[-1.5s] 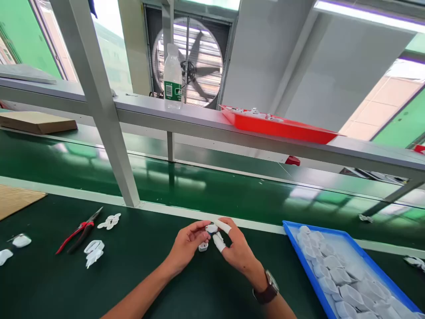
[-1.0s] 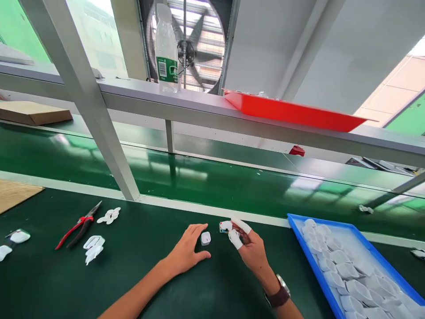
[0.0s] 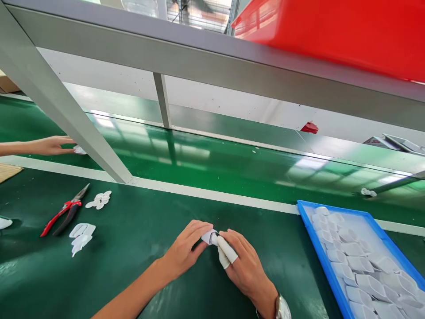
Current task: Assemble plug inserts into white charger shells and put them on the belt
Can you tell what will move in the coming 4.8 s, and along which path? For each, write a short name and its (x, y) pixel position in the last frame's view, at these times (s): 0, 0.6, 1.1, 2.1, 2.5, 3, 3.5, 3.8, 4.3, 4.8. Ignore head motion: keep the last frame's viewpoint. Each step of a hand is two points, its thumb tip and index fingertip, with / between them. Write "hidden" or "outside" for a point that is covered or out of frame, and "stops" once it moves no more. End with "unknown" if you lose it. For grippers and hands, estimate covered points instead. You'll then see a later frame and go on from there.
white charger shell: (208, 237) (208, 239) (210, 243) (207, 244) (209, 242) (210, 244) (219, 245) (223, 247) (228, 255) (220, 304)
wired plug insert: (215, 238) (218, 243) (222, 249) (216, 250) (218, 245) (222, 248) (237, 252) (248, 260) (251, 276) outside
left hand: (207, 240)/(215, 229) (208, 242)/(216, 231) (211, 247)/(216, 235) (212, 250)/(213, 236) (212, 249)/(214, 235) (212, 249)/(215, 234) (212, 247)/(215, 233) (214, 248)/(217, 232) (215, 247)/(219, 231) (211, 254)/(215, 236)
right hand: (228, 250)/(218, 238) (226, 249)/(217, 236) (223, 249)/(215, 236) (220, 251)/(212, 239) (219, 251)/(212, 237) (220, 252)/(211, 240) (218, 251)/(212, 239) (219, 250)/(218, 234) (228, 250)/(225, 245) (217, 255)/(211, 242)

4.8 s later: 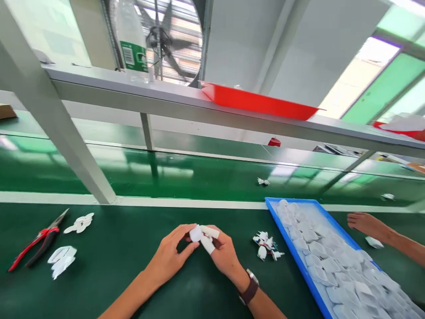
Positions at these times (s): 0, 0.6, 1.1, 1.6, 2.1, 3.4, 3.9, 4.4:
white charger shell: (196, 234) (199, 198) (122, 176) stops
wired plug insert: (205, 236) (208, 201) (130, 175) stops
wired plug insert: (264, 182) (264, 182) (264, 182) (264, 182) (264, 182) (213, 178) (216, 228) (227, 236)
wired plug insert: (261, 238) (261, 238) (261, 238) (261, 238) (270, 232) (244, 236) stops
left hand: (196, 243)/(199, 227) (196, 202)/(193, 197) (185, 184)/(176, 176) (213, 224)/(213, 216) (250, 267)/(259, 253) (210, 234)/(214, 228) (211, 233)/(215, 225) (207, 224)/(210, 215)
right hand: (200, 241)/(196, 233) (255, 248)/(257, 229) (277, 254)/(277, 236) (270, 249)/(267, 236) (273, 237)/(269, 221) (213, 180)/(213, 176) (241, 221)/(235, 210) (269, 223)/(261, 213)

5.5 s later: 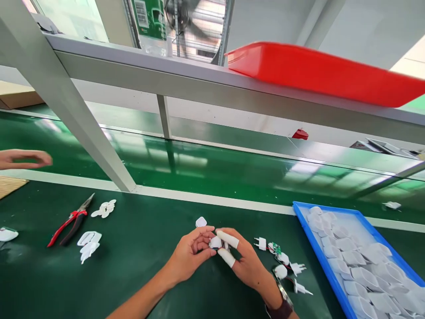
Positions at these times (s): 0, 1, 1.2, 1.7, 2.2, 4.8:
wired plug insert: (215, 242) (219, 243) (218, 245) (218, 242) (219, 241) (197, 177)
white charger shell: (201, 222) (211, 238) (210, 240) (213, 238) (216, 240) (197, 173)
left hand: (217, 251)/(215, 231) (209, 243)/(213, 231) (209, 244)/(213, 233) (208, 244)/(214, 234) (211, 245)/(215, 235) (193, 171)/(189, 169)
right hand: (222, 250)/(216, 233) (226, 252)/(223, 240) (226, 254)/(221, 242) (225, 253)/(219, 238) (222, 254)/(215, 239) unknown

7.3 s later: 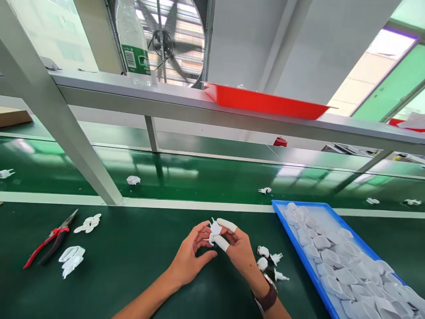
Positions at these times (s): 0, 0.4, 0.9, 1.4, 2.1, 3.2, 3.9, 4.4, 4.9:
wired plug insert: (215, 230) (208, 236) (216, 240) (219, 223) (207, 235) (206, 235) stops
white charger shell: hidden hidden hidden (203, 232) (200, 220) (199, 222) (202, 223) stops
left hand: (214, 250)/(209, 222) (207, 243)/(209, 226) (206, 247)/(211, 228) (204, 239)/(208, 227) (200, 238)/(204, 227) (199, 239)/(205, 229) stops
right hand: (216, 236)/(216, 221) (220, 245)/(214, 226) (222, 245)/(218, 231) (225, 227)/(220, 217) (216, 243)/(211, 233) (215, 245)/(208, 235) (210, 247)/(203, 235) stops

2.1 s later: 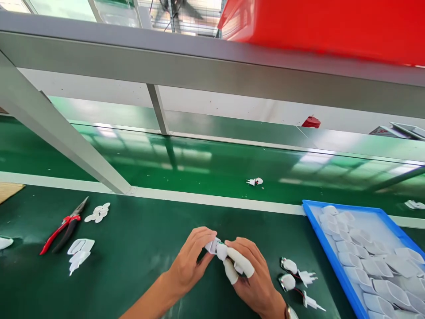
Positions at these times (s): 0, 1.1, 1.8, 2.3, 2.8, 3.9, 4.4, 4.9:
wired plug insert: (221, 250) (219, 249) (218, 248) (219, 249) (218, 248) (144, 166) stops
white charger shell: (212, 245) (211, 250) (215, 252) (215, 257) (214, 255) (147, 172) stops
wired plug insert: (255, 182) (255, 182) (255, 182) (255, 182) (255, 182) (255, 182) (218, 196) (276, 279)
left hand: (212, 249)/(217, 238) (211, 250)/(219, 243) (213, 253)/(220, 243) (211, 253)/(220, 246) (213, 252)/(219, 243) (173, 175)/(171, 163) (214, 194)/(210, 191) (268, 265)/(268, 244)
right hand: (232, 258)/(226, 249) (230, 259)/(222, 249) (224, 262)/(215, 248) (223, 259)/(215, 250) (222, 259)/(214, 248) (216, 261)/(210, 250) (363, 293)/(348, 269) (368, 272)/(351, 255)

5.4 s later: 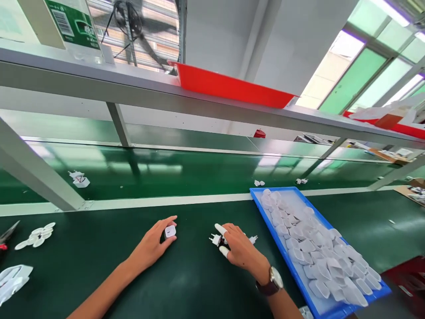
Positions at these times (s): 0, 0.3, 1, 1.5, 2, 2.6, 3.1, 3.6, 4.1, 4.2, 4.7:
wired plug insert: (219, 240) (178, 227) (143, 203) (150, 209) (128, 219) (126, 210) (149, 208) (150, 209) (149, 207) (148, 207) (147, 204)
left hand: (173, 233)/(178, 218) (187, 248)/(186, 224) (176, 237)/(177, 228) (176, 248)/(179, 225) (167, 237)/(171, 226) (164, 233)/(173, 224) (167, 234)/(175, 227) (168, 235)/(176, 228) (171, 235)/(178, 231) stops
right hand: (224, 243)/(213, 228) (199, 236)/(198, 217) (183, 238)/(177, 229) (182, 244)/(175, 232) (190, 232)/(186, 223) (187, 238)/(179, 231) (187, 242)/(179, 233) (186, 243)/(177, 234) (184, 244)/(175, 232) stops

